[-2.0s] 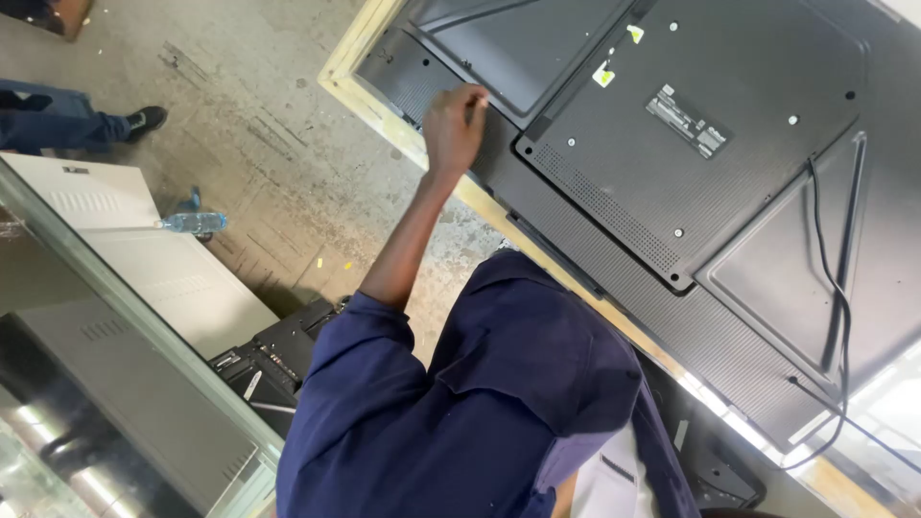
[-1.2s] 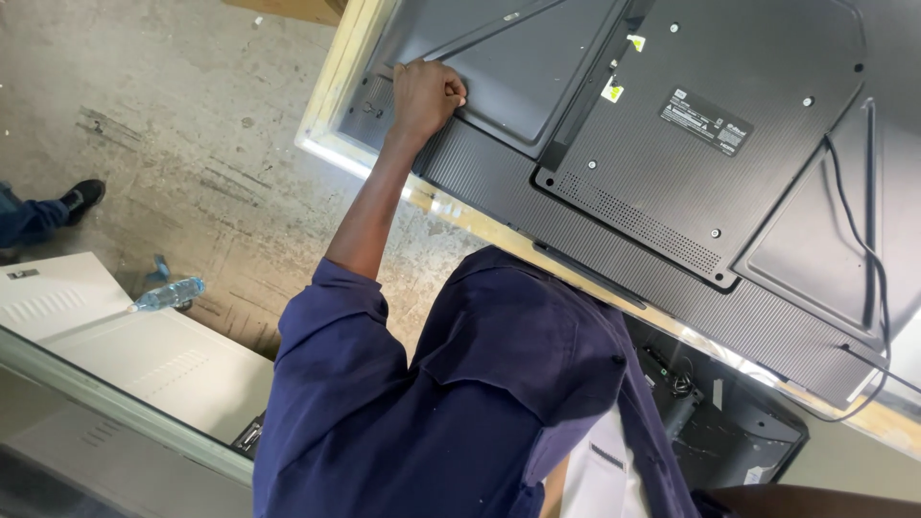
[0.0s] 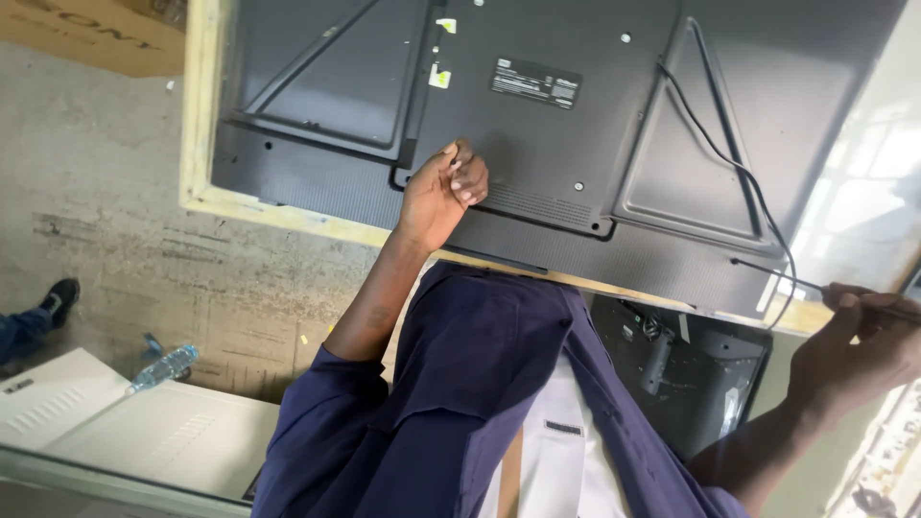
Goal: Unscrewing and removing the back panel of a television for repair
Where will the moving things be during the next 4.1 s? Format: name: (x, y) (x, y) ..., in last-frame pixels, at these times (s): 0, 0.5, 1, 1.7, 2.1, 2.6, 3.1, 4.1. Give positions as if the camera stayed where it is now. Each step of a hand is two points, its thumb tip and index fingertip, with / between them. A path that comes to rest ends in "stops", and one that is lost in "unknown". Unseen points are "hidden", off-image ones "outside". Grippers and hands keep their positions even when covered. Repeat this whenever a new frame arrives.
long screwdriver with yellow and black handle: (861, 299) (828, 264) (799, 228) (876, 136) (876, 79) (869, 70) (884, 57) (765, 33)
small screw: (456, 161) (577, 197) (579, 205) (671, 106) (690, 68) (679, 70) (680, 74) hidden
left hand: (456, 150)/(450, 173) (571, 200)/(577, 194) (576, 204)/(577, 201) (598, 178)/(603, 172) (591, 185)/(601, 183) (590, 185)/(600, 185) (588, 186)/(598, 186) (677, 109)/(673, 80)
right hand: (851, 307)/(858, 303) (801, 250)/(830, 261) (778, 222)/(798, 230) (873, 128)/(898, 140) (821, 72)/(850, 73) (797, 67)/(815, 68) (782, 68)/(802, 59) (694, 52)/(734, 73)

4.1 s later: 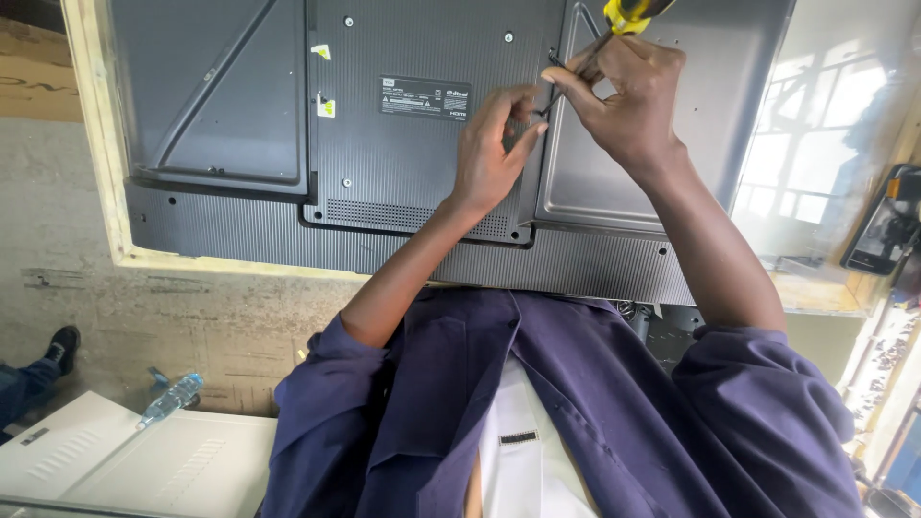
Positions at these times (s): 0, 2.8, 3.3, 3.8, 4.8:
long screwdriver with yellow and black handle: (604, 40) hidden hidden (711, 65) (684, 232)
small screw: hidden hidden hidden (377, 228) (464, 233)
left hand: (546, 122)/(537, 93) (251, 134)/(234, 133) (268, 165)/(269, 168) (368, 225)/(378, 220) (462, 239)/(460, 233)

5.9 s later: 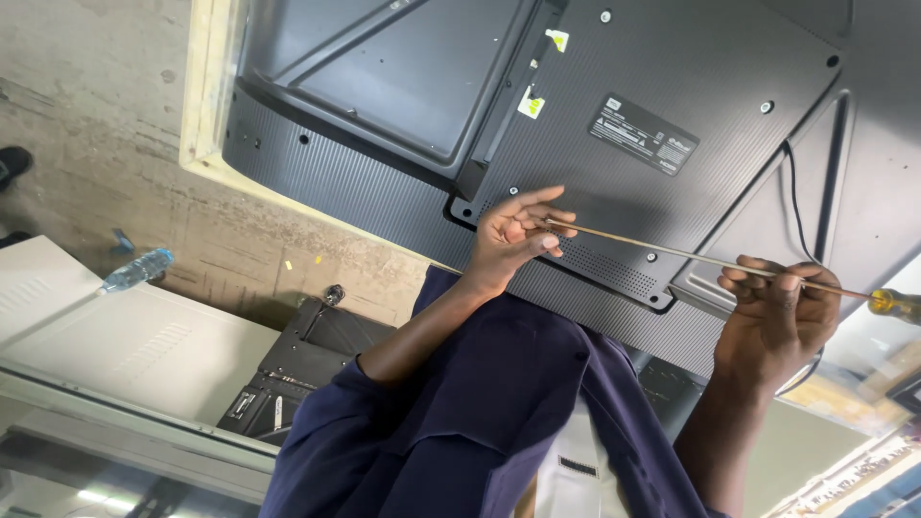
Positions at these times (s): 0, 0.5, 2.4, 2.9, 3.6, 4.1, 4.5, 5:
long screwdriver with yellow and black handle: (777, 276) (776, 260) (853, 446) hidden hidden (877, 469) (881, 477) (905, 493)
small screw: (544, 219) (558, 174) (773, 308) hidden hidden (751, 309) (793, 328) (840, 341)
left hand: (557, 237)/(559, 194) (458, 192)/(468, 183) (662, 312)/(676, 307) (640, 303)/(657, 277) (622, 289)/(633, 261) (668, 341)/(699, 310) (662, 363)/(712, 308) (678, 359)/(730, 311)
right hand: (789, 276)/(793, 272) (816, 267)/(818, 263) outside/(893, 494) unknown

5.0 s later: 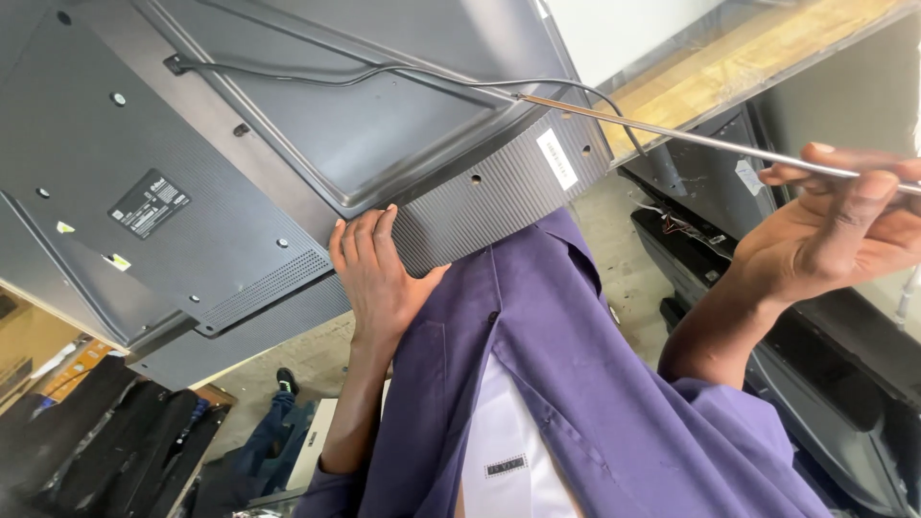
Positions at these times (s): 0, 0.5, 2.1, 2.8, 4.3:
long screwdriver with yellow and black handle: (820, 168) (777, 153) (322, 248) (206, 383) (77, 438)
small screw: (517, 96) (509, 103) (285, 262) (244, 363) (169, 381)
left hand: (452, 261)/(390, 210) (454, 268)/(392, 211) (303, 359)/(286, 355) (304, 359)/(293, 354) (191, 382)/(171, 385)
right hand: (881, 179)/(890, 165) (862, 166)/(821, 152) (359, 270)/(332, 258) (176, 416)/(200, 391) (46, 454)/(53, 441)

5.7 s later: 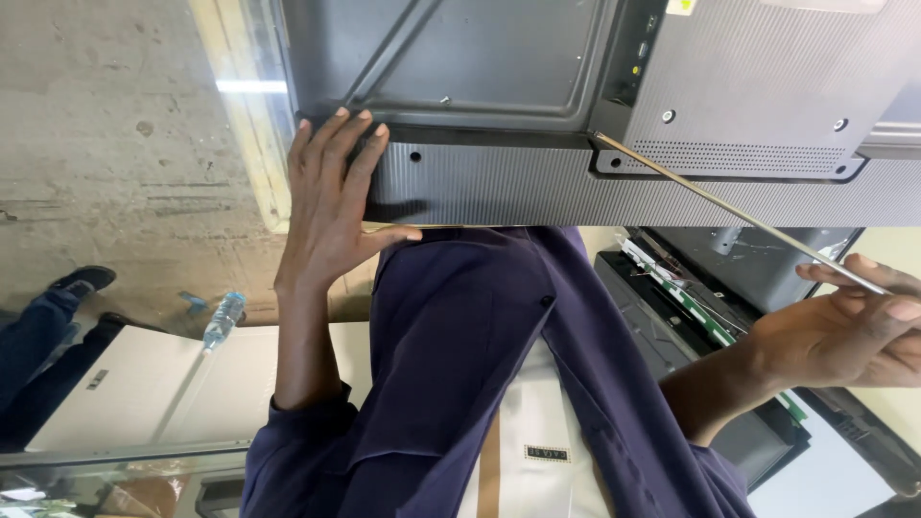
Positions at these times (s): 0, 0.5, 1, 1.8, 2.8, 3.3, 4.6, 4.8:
long screwdriver with yellow and black handle: (842, 270) (878, 269) outside outside outside outside outside outside
small screw: (593, 134) (643, 155) (685, 141) (699, 75) (689, 10) (687, 0) (676, 11) (669, 4)
left hand: (424, 233)/(387, 129) (555, 189)/(557, 166) (617, 177)/(615, 152) (620, 170)/(617, 149) outside/(654, 1) outside/(651, 3) outside outside/(665, 9)
right hand: (910, 306)/(878, 284) outside/(910, 281) outside outside outside outside outside outside

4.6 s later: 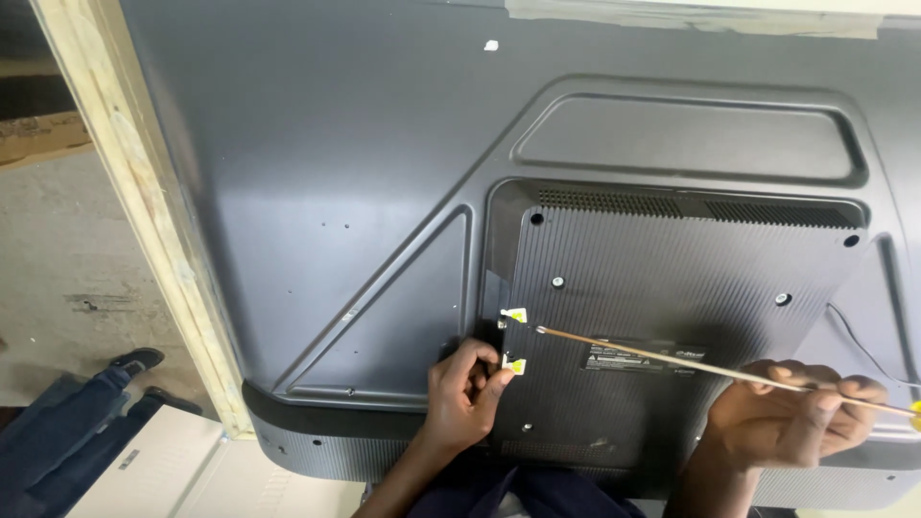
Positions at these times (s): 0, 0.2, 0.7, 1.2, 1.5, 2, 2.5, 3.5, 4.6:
long screwdriver with yellow and black handle: (799, 388) (795, 385) (829, 382) (839, 389) (810, 381) (774, 331) (729, 282) outside outside
small screw: (540, 329) (516, 346) (589, 317) (641, 328) (597, 355) (525, 266) (572, 214) outside outside
left hand: (509, 370)/(496, 370) (507, 369)/(497, 372) (501, 372)/(481, 373) (488, 372)/(466, 373) (496, 366)/(478, 363) (508, 367)/(494, 357) (422, 517)/(427, 515) (315, 431)/(320, 428) (311, 431)/(318, 429)
right hand: (830, 395)/(846, 385) (807, 387)/(821, 381) (809, 383)/(803, 377) (804, 385)/(798, 379) (786, 379)/(779, 371) (811, 337)/(804, 320) (783, 332)/(782, 340) outside outside

